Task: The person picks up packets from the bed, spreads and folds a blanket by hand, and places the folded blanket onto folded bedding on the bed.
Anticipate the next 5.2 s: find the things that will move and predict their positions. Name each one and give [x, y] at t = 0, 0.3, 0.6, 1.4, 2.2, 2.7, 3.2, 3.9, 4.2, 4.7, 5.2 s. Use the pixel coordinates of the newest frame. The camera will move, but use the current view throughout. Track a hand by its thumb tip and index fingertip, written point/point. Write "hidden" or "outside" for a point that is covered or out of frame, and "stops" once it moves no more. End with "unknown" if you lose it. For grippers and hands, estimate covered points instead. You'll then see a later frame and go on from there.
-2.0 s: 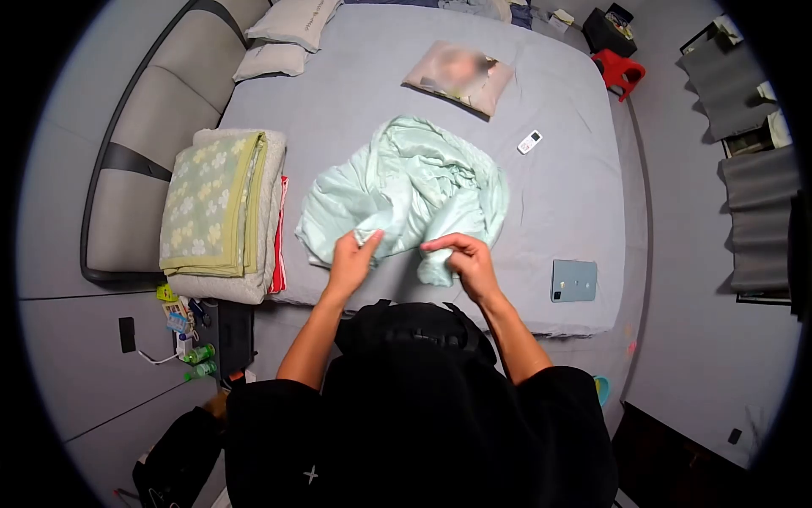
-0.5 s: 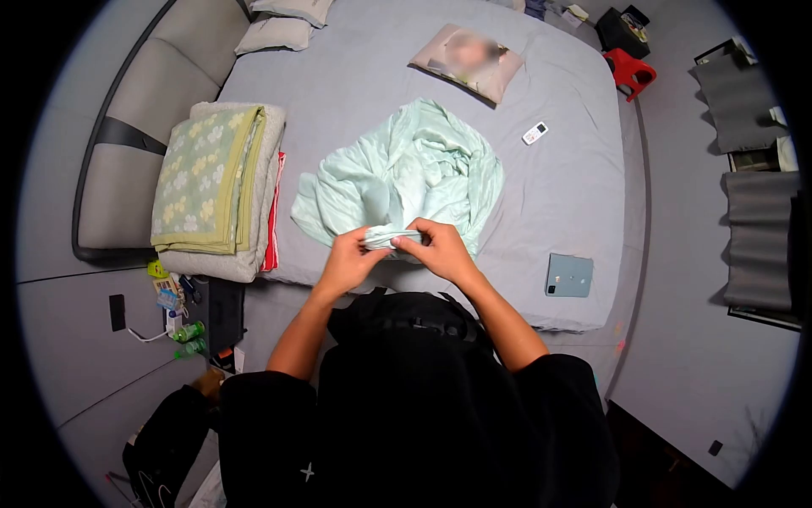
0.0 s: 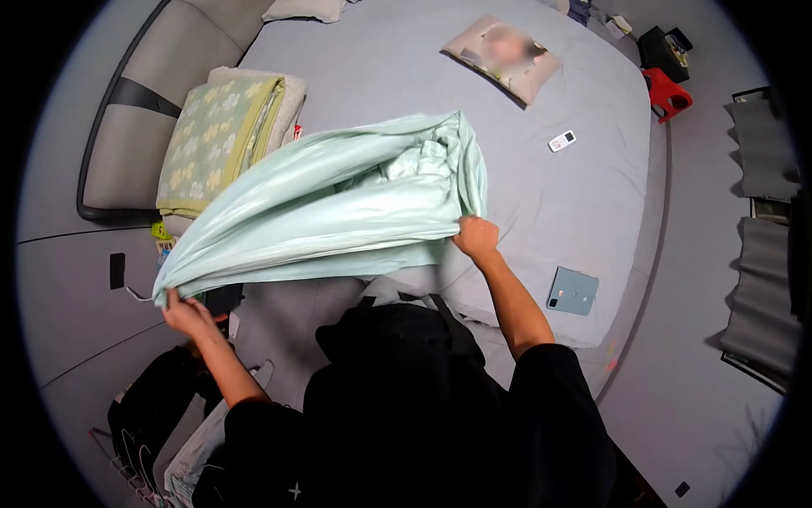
mint green blanket: [349, 203] [346, 214] [354, 209] [344, 217] [337, 230] [334, 231] [337, 228] [417, 192] [429, 203] [422, 217] outside
left hand: [173, 286]/[168, 285] [193, 269]/[187, 266] [225, 255]/[218, 251] [203, 321]/[198, 318] [220, 327]/[212, 323] [247, 325]/[238, 324] [246, 295]/[239, 292] [157, 167]/[152, 159] [173, 136]/[171, 129] [300, 149]/[304, 144] [122, 55]/[136, 27]
right hand: [462, 235]/[464, 231] [471, 265]/[475, 261] [458, 258]/[462, 254] [449, 227]/[453, 225] [444, 230]/[445, 223] [425, 242]/[426, 234] [455, 205]/[459, 203] [636, 267]/[638, 263] [657, 286]/[659, 281] [579, 235]/[577, 229] [729, 261]/[731, 239]

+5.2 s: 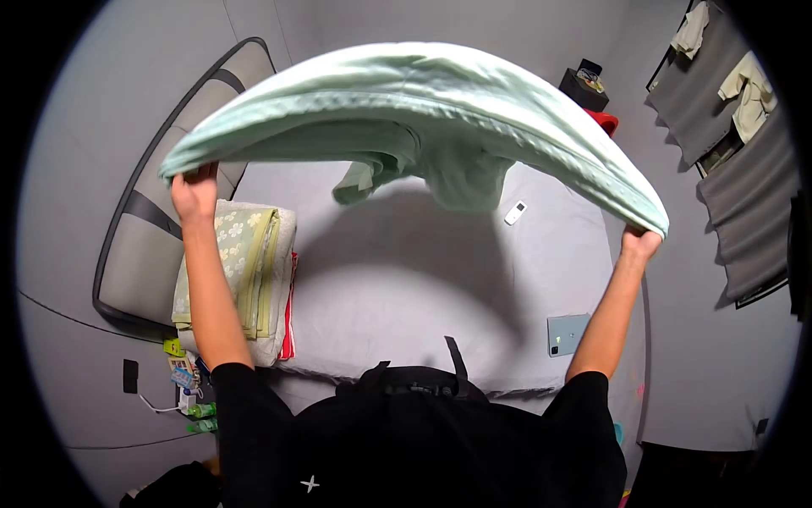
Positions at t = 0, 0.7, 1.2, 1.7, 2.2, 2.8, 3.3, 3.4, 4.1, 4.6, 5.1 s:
mint green blanket: [412, 112] [414, 295] [408, 244] [424, 224] [424, 293] [428, 291] [419, 310] [419, 312] [420, 304] [423, 310] [431, 310]
left hand: [181, 161]/[189, 141] [270, 344]/[273, 341] [237, 186]/[249, 171] [175, 243]/[183, 223] [290, 354]/[293, 350] [284, 344]/[281, 346] [238, 349]/[225, 345] [238, 344]/[225, 336] [415, 358]/[416, 331] [418, 348]/[421, 332] [411, 310]/[413, 294]
right hand: [659, 213]/[653, 197] [551, 364]/[546, 363] [608, 217]/[605, 209] [659, 273]/[651, 256] [560, 349]/[558, 348] [555, 343]/[556, 345] [596, 359]/[596, 360] [593, 357]/[594, 357] [431, 358]/[428, 345] [426, 360]/[436, 343] [451, 369]/[461, 343]

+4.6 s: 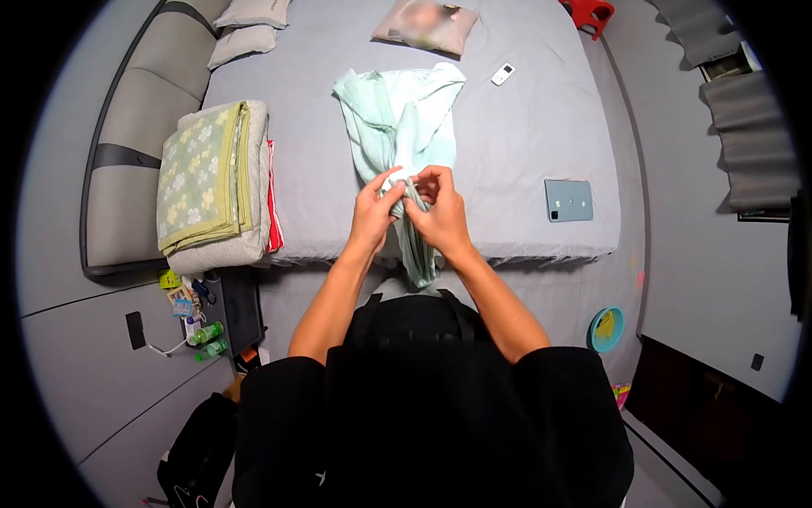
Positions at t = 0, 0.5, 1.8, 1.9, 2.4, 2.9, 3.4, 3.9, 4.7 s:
mint green blanket: [401, 140] [411, 140] [394, 137] [392, 161] [398, 170] outside [372, 155] [401, 161] [365, 128]
left hand: [401, 184]/[403, 169] [387, 140]/[389, 126] [237, 182]/[245, 170] [264, 228]/[270, 219] [327, 220]/[328, 223] [130, 89]/[125, 82] [338, 265]/[325, 258] [404, 257]/[385, 235] [290, 176]/[301, 175]
right hand: [410, 197]/[420, 174] [443, 213]/[451, 183] [520, 168]/[517, 157] [505, 190]/[503, 180] [480, 189]/[485, 184] outside [480, 171]/[479, 162] [524, 173]/[515, 163] [452, 94]/[447, 91]

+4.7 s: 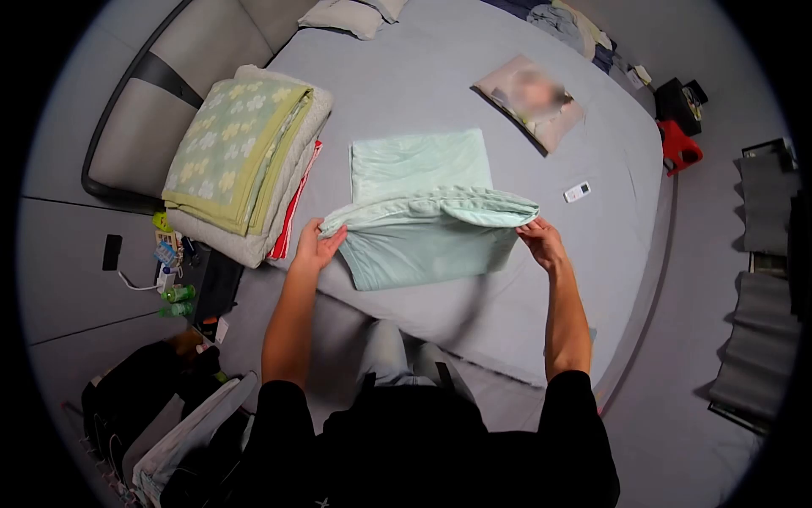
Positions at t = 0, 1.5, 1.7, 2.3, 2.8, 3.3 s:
mint green blanket: [422, 213] [418, 188] [418, 206] [403, 339] [194, 247] [120, 140]
left hand: [321, 220]/[332, 222] [379, 224]/[371, 215] [390, 234]/[376, 213] [390, 360]/[380, 328] [176, 253]/[163, 220] [114, 178]/[113, 179]
right hand: [529, 225]/[525, 216] [470, 216]/[476, 211] [448, 242]/[458, 225] [405, 365]/[413, 342] [196, 257]/[195, 219] [157, 74]/[168, 56]

